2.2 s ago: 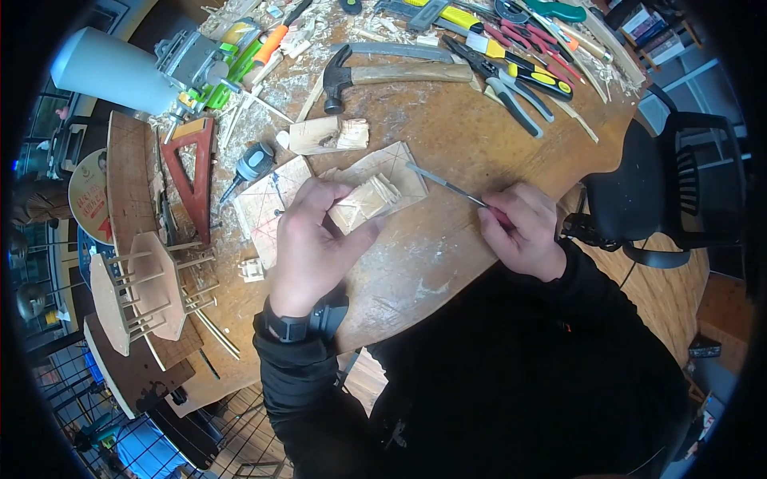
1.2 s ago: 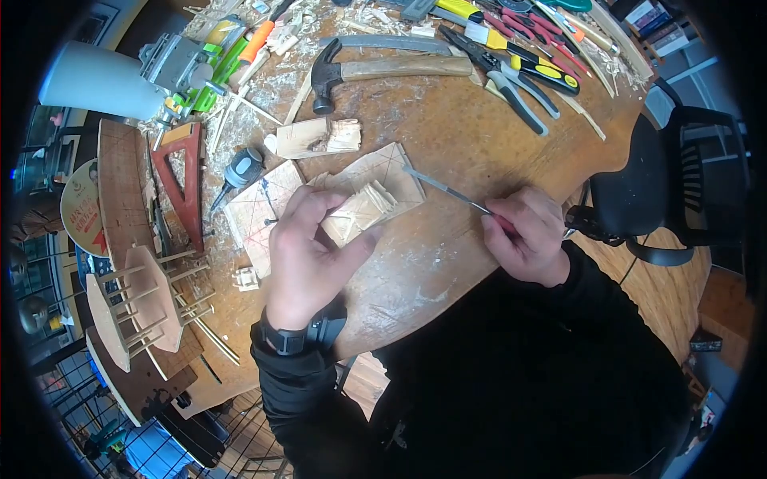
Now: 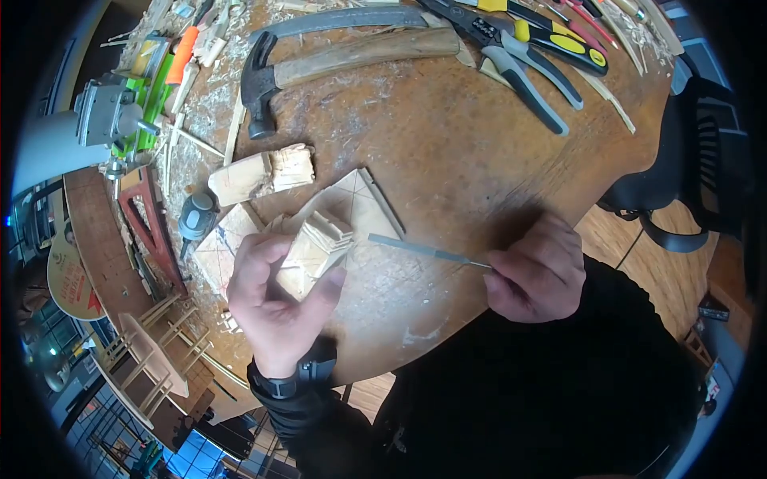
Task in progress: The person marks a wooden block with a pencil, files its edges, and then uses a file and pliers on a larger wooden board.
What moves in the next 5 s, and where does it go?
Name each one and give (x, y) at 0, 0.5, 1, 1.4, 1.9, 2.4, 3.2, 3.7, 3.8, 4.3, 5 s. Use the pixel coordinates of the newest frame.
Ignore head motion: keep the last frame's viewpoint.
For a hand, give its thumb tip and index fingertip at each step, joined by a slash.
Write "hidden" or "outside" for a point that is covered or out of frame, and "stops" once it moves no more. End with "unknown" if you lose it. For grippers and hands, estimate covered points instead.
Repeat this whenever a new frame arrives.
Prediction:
carved wooden block: (314, 253) (320, 248) (321, 234) (322, 225) (321, 245) stops
red-handled metal file: (465, 260) (462, 241) (464, 227) (458, 216) (455, 226) (466, 226) stops
left hand: (333, 271)/(303, 237) (335, 270)/(297, 247) (336, 267)/(300, 246) (338, 269)/(299, 241) (359, 310)/(277, 267) (432, 356)/(418, 359) (443, 293)/(423, 258) (363, 286)/(352, 271) (339, 306)/(332, 294) (355, 328)/(354, 315) (357, 333)/(347, 323)
right hand: (489, 268)/(495, 254) (487, 260)/(493, 254) (485, 257)/(492, 253) (487, 258)/(494, 258) (497, 279)/(506, 279) (498, 303)/(495, 310) (490, 262)/(494, 213) (522, 199)/(529, 170) (571, 163)/(574, 154) (610, 188)/(611, 174) (576, 192)/(568, 182)

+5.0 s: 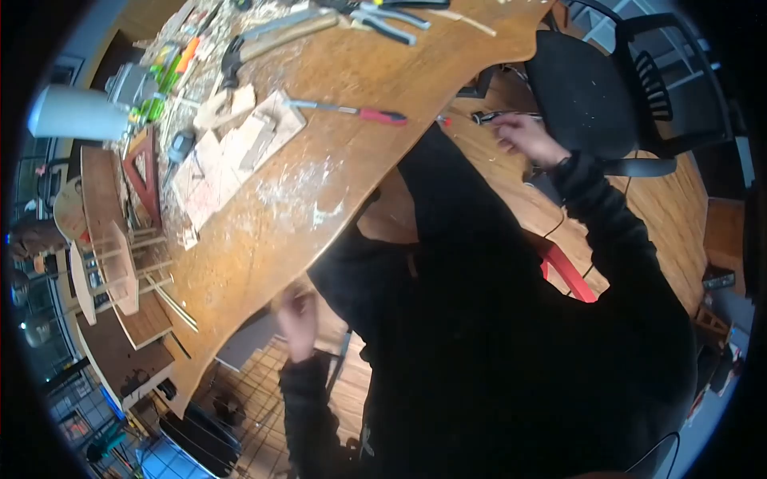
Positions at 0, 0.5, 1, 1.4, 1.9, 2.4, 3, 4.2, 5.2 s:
left hand: (309, 292)/(301, 282) (296, 318)/(287, 314) (328, 316)/(326, 330) (315, 321)/(309, 336) (344, 276)/(324, 285) (347, 303)/(340, 315) (329, 338)/(318, 350) (279, 295)/(273, 326) (230, 191)/(209, 171)
right hand: (496, 127)/(491, 126) (547, 125)/(546, 134) (495, 203)/(513, 206) (509, 219)/(514, 217) (431, 236)/(440, 224) (432, 241)/(443, 231) (386, 266)/(397, 252) (382, 206)/(399, 203) (367, 116)/(362, 105)

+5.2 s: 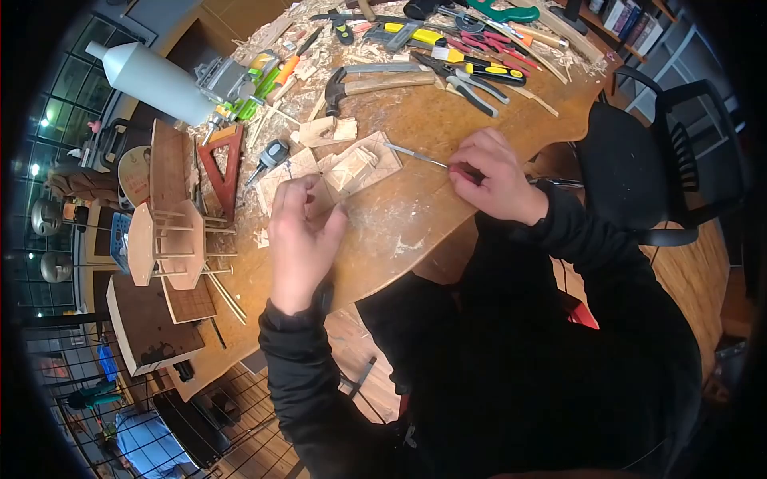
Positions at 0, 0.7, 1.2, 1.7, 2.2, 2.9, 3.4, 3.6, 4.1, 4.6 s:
carved wooden block: (352, 169) (358, 164) (336, 163) (319, 166) (318, 170) (316, 186) (308, 185) (310, 183) (312, 182) (304, 163)
red-handled metal file: (440, 164) (436, 163) (441, 154) stops
left hand: (333, 207)/(318, 184) (366, 176)/(350, 147) (350, 169)/(337, 145) (316, 163)/(320, 138) (289, 151)/(318, 149) (304, 172)/(315, 165) (283, 160)/(306, 161) (280, 158)/(308, 158) (280, 163)/(308, 157) (268, 152)/(303, 143)
right hand: (457, 172)/(456, 163) (455, 171)/(456, 165) (458, 163)/(458, 156) (460, 156)/(461, 150) (459, 156)/(460, 150) stops

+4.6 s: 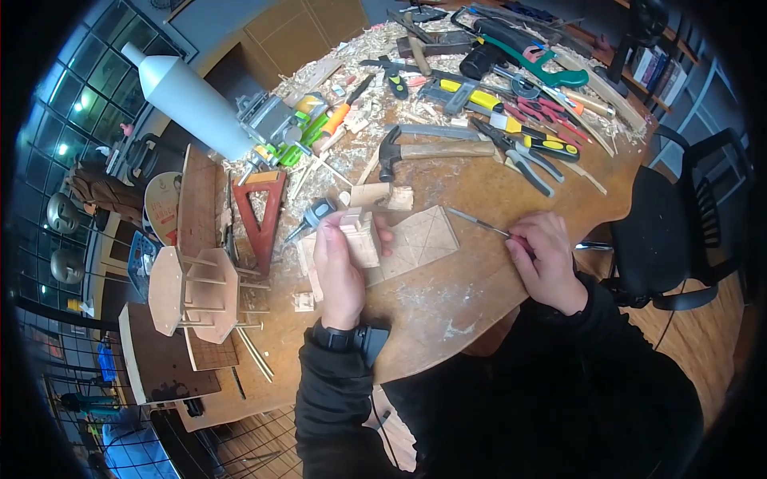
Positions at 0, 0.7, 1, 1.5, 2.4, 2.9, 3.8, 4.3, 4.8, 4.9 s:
carved wooden block: (361, 237) (368, 235) (385, 234) (398, 242) (402, 248) (411, 251) (407, 248) stops
left hand: (324, 222)/(360, 213) (355, 228)/(366, 207) (387, 236)/(383, 207) (412, 254)/(402, 216) (423, 257)/(404, 223) (425, 269)/(408, 235) (418, 266)/(404, 232) stops

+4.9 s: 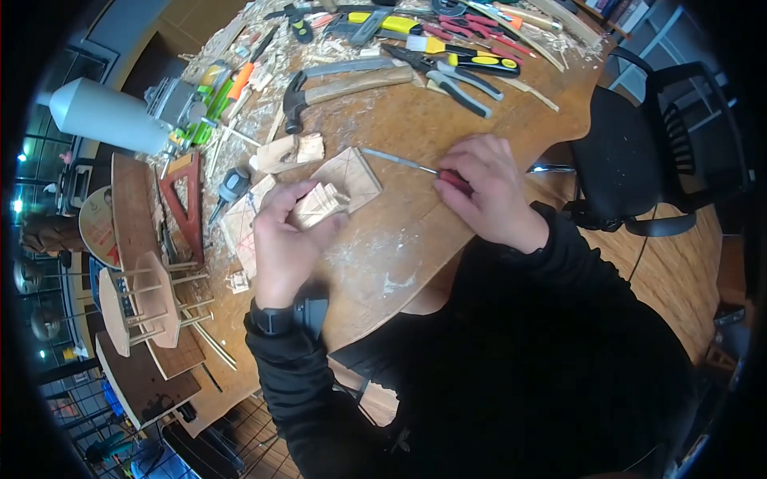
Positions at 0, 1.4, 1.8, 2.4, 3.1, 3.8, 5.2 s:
carved wooden block: (318, 205) (285, 192) (279, 188) (290, 181) (298, 196) (296, 204) (307, 202)
red-handled metal file: (425, 169) (425, 168) (424, 167) (427, 151) (344, 189) (322, 196) (357, 202)
left hand: (336, 219)/(316, 188) (303, 208)/(285, 187) (300, 199)/(265, 173) (309, 196)/(282, 167) (307, 201)/(292, 165) (325, 207)/(307, 187) (333, 210)/(316, 181)
right hand: (446, 183)/(447, 170) (446, 181)/(448, 171) (446, 181)/(447, 171) (448, 175)/(452, 165) (404, 203)/(365, 189) (380, 219)/(336, 197) (404, 226)/(371, 203)

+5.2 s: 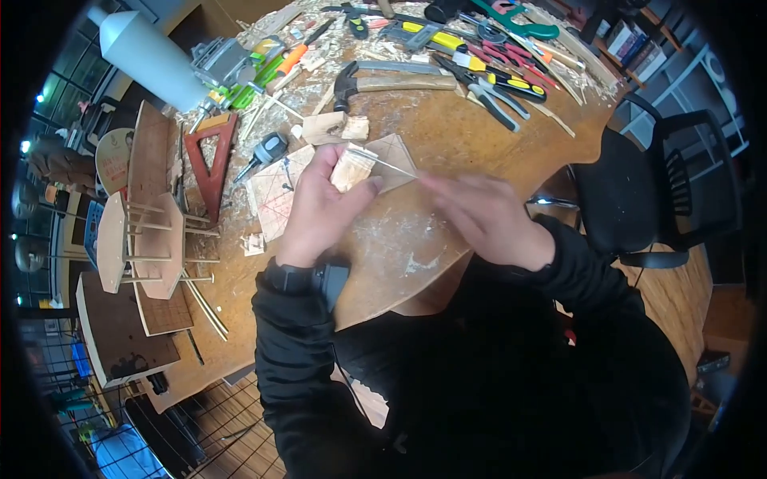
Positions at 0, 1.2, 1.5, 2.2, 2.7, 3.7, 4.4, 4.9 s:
red-handled metal file: (405, 172) (464, 155) stops
left hand: (377, 180)/(364, 152) (359, 188)/(359, 147) (364, 186)/(359, 147) (370, 187)/(357, 150) (376, 181)/(358, 149) stops
right hand: (443, 203)/(419, 174) (478, 171)/(479, 157) stops

